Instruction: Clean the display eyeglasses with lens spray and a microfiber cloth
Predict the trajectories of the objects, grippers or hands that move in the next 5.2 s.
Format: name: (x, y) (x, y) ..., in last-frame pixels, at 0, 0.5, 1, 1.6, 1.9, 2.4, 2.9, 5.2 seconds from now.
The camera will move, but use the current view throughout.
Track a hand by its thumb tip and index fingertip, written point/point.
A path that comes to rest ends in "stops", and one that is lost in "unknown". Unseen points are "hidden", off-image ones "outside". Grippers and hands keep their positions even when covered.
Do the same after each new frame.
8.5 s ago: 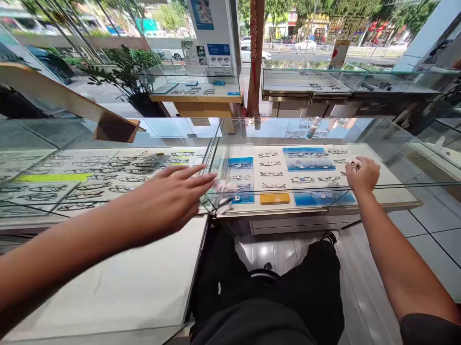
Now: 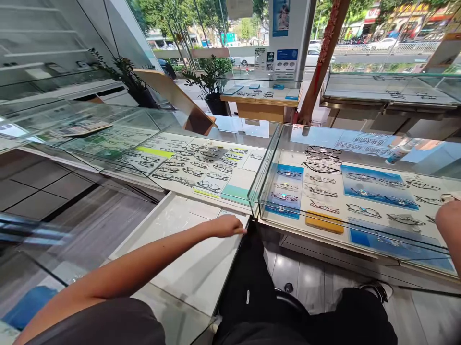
thin metal eyeglasses: (256, 157) (256, 157) (256, 157) (236, 175) (219, 218) (313, 146) (323, 140) (321, 147)
thin-framed eyeglasses with white tag: hidden hidden outside (443, 202) (444, 199) (442, 194) (438, 198) hidden
left hand: (246, 231)/(234, 235) (248, 169)/(249, 163) (259, 161)/(261, 159) (238, 185)/(238, 178) (216, 231)/(217, 226) (304, 164)/(300, 151) (326, 142)/(322, 143) (208, 184)/(217, 181)

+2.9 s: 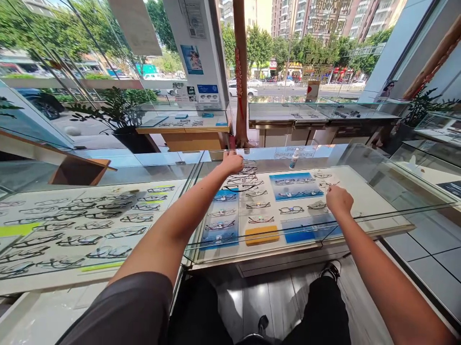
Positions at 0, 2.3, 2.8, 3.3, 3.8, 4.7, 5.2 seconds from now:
round dark-rimmed eyeglasses: hidden (123, 248) (128, 240) (109, 259) (84, 338) (204, 186) (213, 186)
left hand: (246, 163)/(245, 164) (115, 251)/(134, 240) (115, 247)/(132, 240) (98, 266)/(114, 260) outside/(90, 318) (197, 189)/(196, 187) (201, 189)/(201, 189)

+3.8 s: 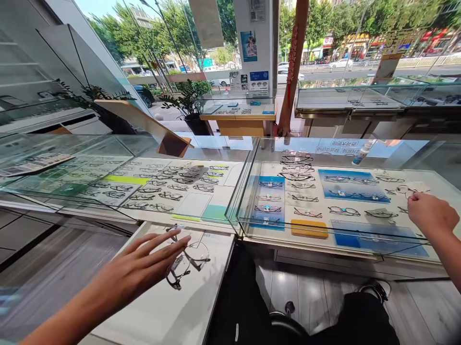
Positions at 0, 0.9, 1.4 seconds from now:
round dark-rimmed eyeglasses: (187, 261) (260, 167) (267, 168)
left hand: (165, 260)/(191, 249) (254, 169)/(253, 167) (256, 169)/(256, 169)

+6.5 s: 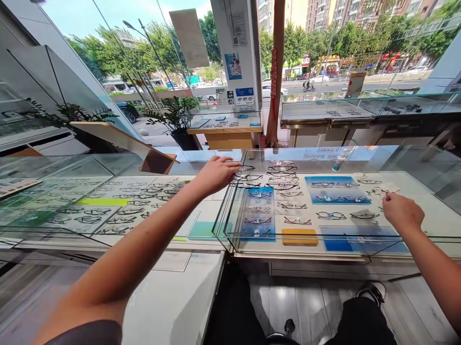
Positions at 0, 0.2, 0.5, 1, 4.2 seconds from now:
dark wire-framed eyeglasses: (243, 169) (251, 163) (252, 168) hidden (252, 170)
left hand: (234, 174)/(240, 173) (245, 164)/(247, 165) (245, 168)/(246, 170) unknown

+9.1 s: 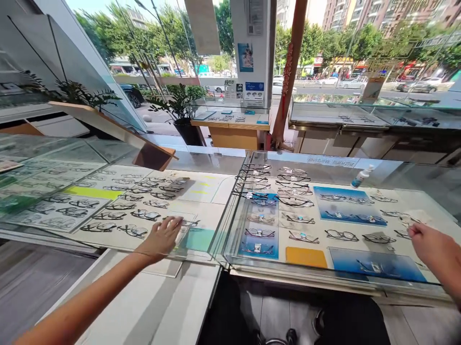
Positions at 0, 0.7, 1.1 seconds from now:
light wire-framed eyeglasses: (184, 225) (225, 188) (262, 157)
left hand: (173, 241)/(187, 224) (216, 217)/(219, 192) (263, 162)/(263, 158)
right hand: (415, 229)/(411, 242) (410, 233)/(400, 235) (408, 230)/(398, 233)

